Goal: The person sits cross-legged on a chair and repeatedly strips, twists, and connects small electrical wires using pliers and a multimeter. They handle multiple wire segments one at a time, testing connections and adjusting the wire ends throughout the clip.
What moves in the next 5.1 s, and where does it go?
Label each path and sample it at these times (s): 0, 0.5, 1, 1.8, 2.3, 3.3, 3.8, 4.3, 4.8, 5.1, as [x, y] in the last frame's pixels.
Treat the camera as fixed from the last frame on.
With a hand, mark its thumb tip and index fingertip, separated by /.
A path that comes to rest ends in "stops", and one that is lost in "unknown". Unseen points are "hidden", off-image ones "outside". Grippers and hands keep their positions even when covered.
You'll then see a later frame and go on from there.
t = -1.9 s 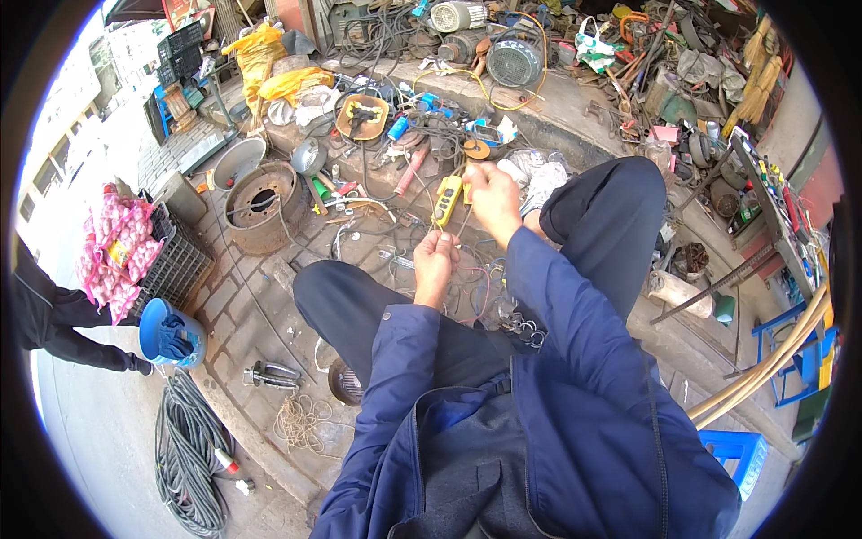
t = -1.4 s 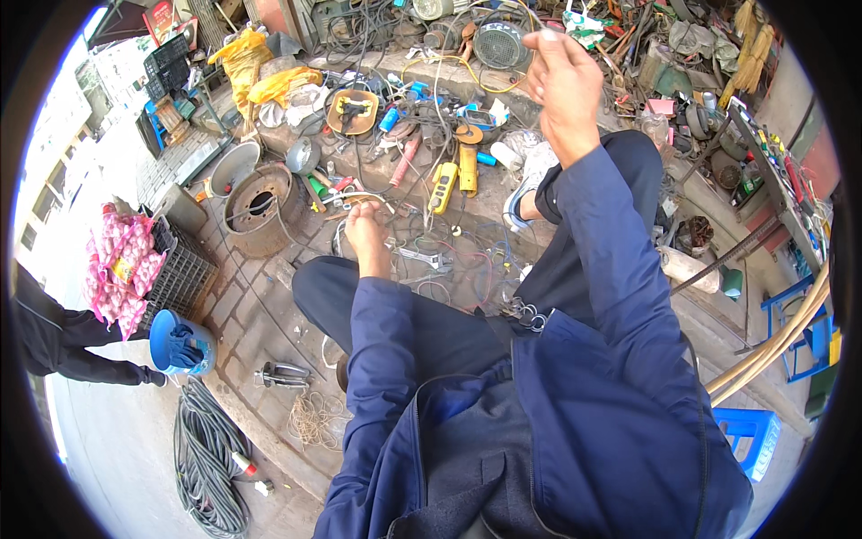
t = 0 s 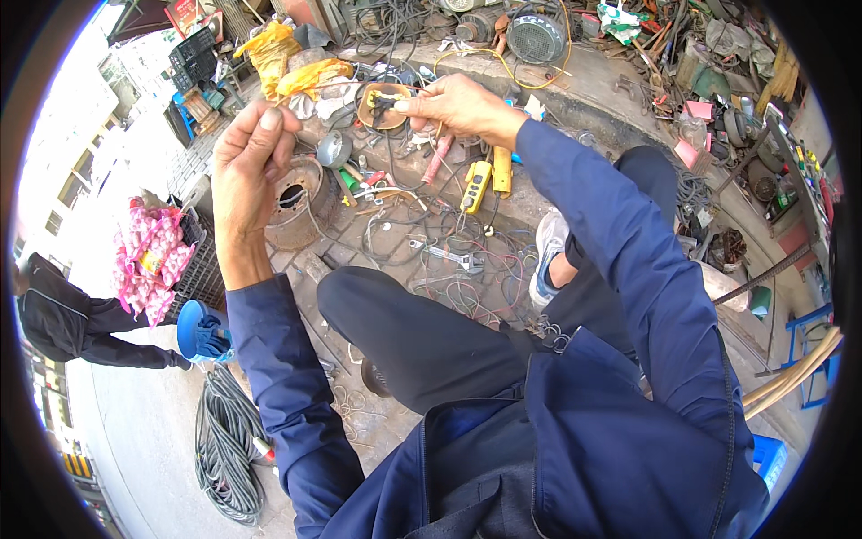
bare copper wire strand: [343, 85] [481, 96] [634, 35] hidden hidden hidden hidden hidden hidden hidden
left hand: [277, 113]/[297, 125] [396, 145]/[399, 150] [399, 190]/[399, 191] [406, 202]/[404, 199] [404, 197]/[401, 197] [391, 196]/[389, 193] [395, 197]/[393, 196] [394, 197]/[392, 195] [401, 206]/[393, 204] [406, 213]/[399, 206]
right hand: [403, 107]/[414, 122] [535, 39]/[541, 54] [632, 49]/[629, 56] [620, 198]/[625, 203] [505, 209]/[507, 210] [462, 320]/[460, 319] [472, 333]/[472, 336] [452, 313]/[457, 314] [490, 247]/[495, 242] [489, 258]/[492, 258]

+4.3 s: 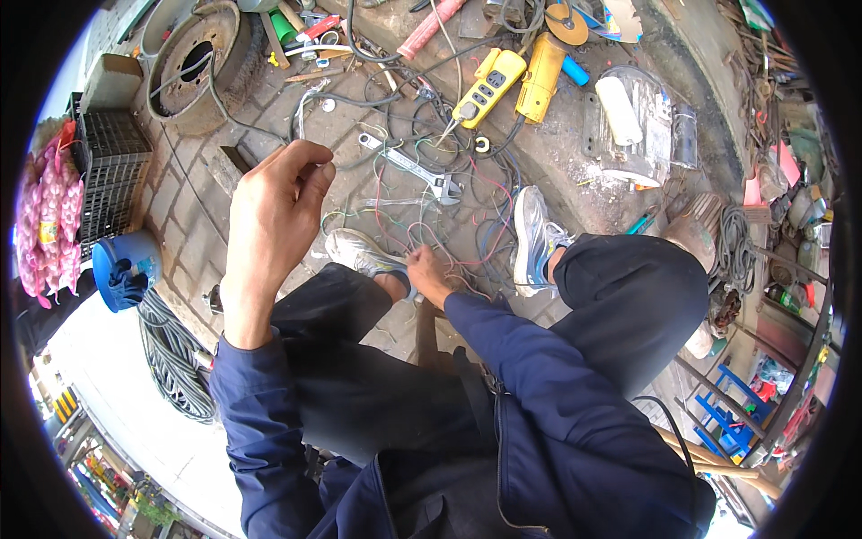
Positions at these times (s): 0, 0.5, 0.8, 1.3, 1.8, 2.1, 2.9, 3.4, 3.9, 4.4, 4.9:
thin pink-insulated copper wire: [420, 243] hidden hidden hidden [437, 233] [436, 233] [401, 205] [433, 242] [446, 240] [460, 235] hidden
left hand: [327, 170]/[324, 156] [342, 181]/[326, 174] [352, 190]/[339, 170] [347, 194]/[335, 173] [265, 172]/[258, 161] [278, 173]/[272, 162] [305, 208]/[293, 200] [374, 272]/[385, 276] [415, 301]/[423, 306] [429, 318]/[432, 321] [432, 301]/[441, 306]
right hand: [407, 256]/[413, 253] [477, 163]/[486, 155] [471, 171]/[475, 171] [468, 216]/[467, 205] [460, 193]/[462, 185] [444, 210]/[442, 203] [396, 237]/[403, 230] [443, 290]/[446, 280] [440, 304]/[438, 297] [456, 285]/[457, 281] [440, 340]/[443, 317]

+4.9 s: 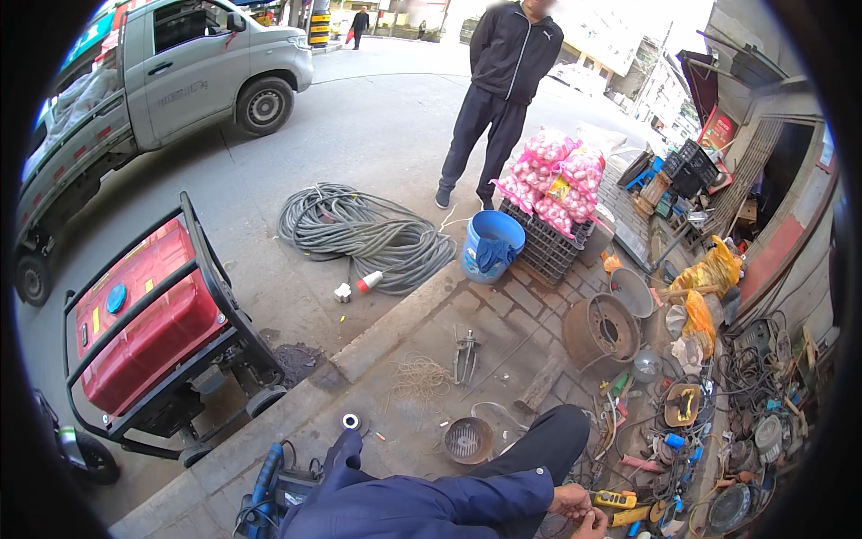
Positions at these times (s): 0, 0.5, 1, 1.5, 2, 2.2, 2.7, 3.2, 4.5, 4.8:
thin pink-insulated copper wire: hidden hidden hidden hidden hidden hidden [576, 517] [582, 509] [597, 516] [593, 510]
left hand: [587, 505]/[588, 509] [587, 509]/[586, 510] [577, 509]/[576, 511] [578, 517]/[578, 515] [579, 522]/[577, 518] [570, 533]/[579, 525] [580, 512]/[575, 511] [584, 504]/[578, 504] [587, 508]/[585, 510] [587, 493]/[587, 496]
right hand: [594, 511]/[594, 510] [592, 510]/[591, 513] [586, 513]/[586, 514] [586, 519]/[581, 520] [585, 519]/[581, 517] [580, 526]/[574, 523] [572, 529]/[580, 517] [578, 514]/[577, 514] [594, 522]/[594, 524] [600, 524]/[598, 526]

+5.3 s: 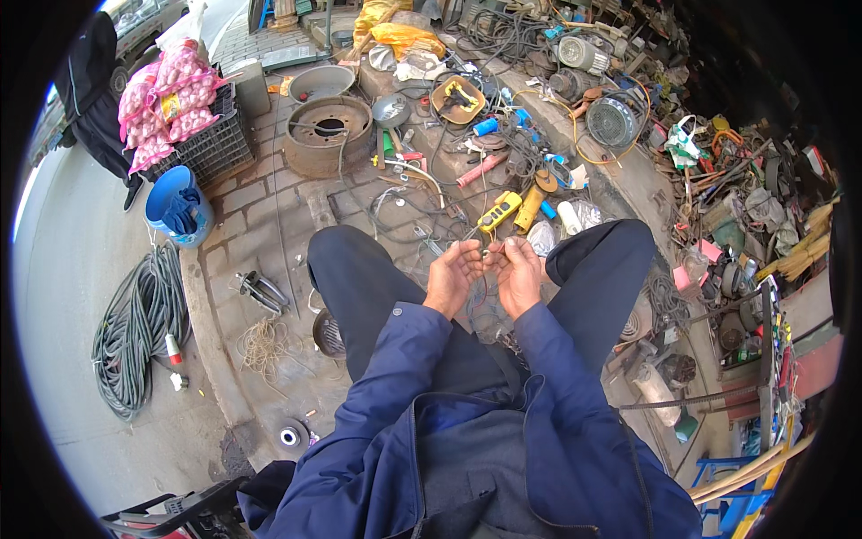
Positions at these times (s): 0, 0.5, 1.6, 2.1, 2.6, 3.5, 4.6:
thin pink-insulated copper wire: [485, 255] [480, 259] [470, 263] hidden hidden [504, 356] [456, 264]
left hand: [462, 244]/[478, 246] [471, 246]/[475, 249] [467, 259]/[470, 261] [457, 252]/[458, 254] [452, 226]/[456, 231] [382, 226]/[386, 233] [451, 224]/[454, 228]
right hand: [511, 241]/[507, 242] [507, 249]/[502, 250] [479, 264]/[484, 269] [489, 274]/[487, 282] [467, 228]/[465, 228] [614, 336]/[606, 351] [461, 273]/[457, 281]

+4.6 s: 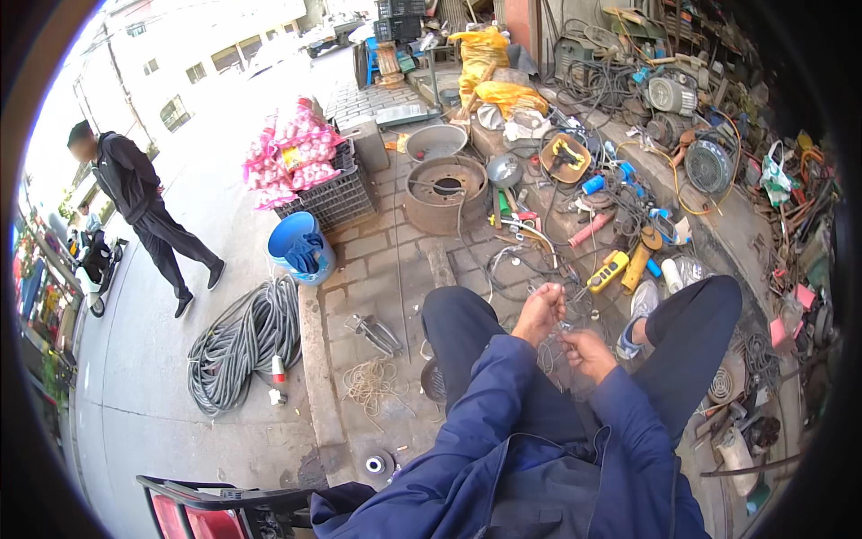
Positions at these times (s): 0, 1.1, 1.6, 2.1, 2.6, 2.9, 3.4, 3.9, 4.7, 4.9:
thin pink-insulated copper wire: [560, 325] [590, 384] [559, 333] [549, 320] [573, 323] [579, 330] [565, 326] [583, 327] [577, 367] [556, 395]
left hand: [558, 286]/[560, 290] [572, 395]/[569, 402] [549, 284]/[554, 286] [523, 277]/[524, 276] [548, 283]/[559, 290] [575, 308]/[583, 315] [540, 302]/[551, 300] [553, 300]/[564, 299] [573, 370]/[577, 380] [559, 407]/[559, 424]
right hand: [564, 333]/[560, 341] [616, 340]/[612, 345] [569, 322]/[554, 340] [567, 338]/[565, 330] [576, 327]/[580, 327] [583, 323]/[584, 328] [571, 328]/[568, 332] [584, 320]/[581, 326] [602, 340]/[595, 346] [636, 334]/[625, 336]

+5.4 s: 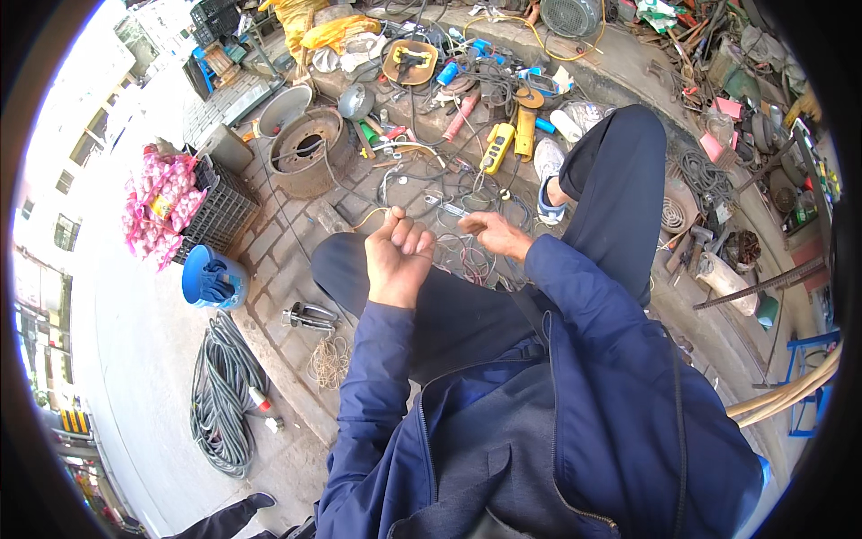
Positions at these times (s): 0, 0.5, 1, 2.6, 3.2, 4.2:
thin pink-insulated copper wire: [424, 232] [411, 216] [460, 213] [459, 252] [438, 220] [476, 223]
left hand: [393, 210]/[397, 212] [359, 199]/[361, 197] [428, 204]/[438, 207] [459, 269]/[450, 292] [385, 201]/[391, 200] [456, 215]/[468, 220]
right hand: [478, 238]/[464, 228] [456, 234]/[444, 245] [476, 210]/[474, 218] [482, 214]/[488, 218] [470, 240]/[471, 250] [482, 221]/[475, 229]

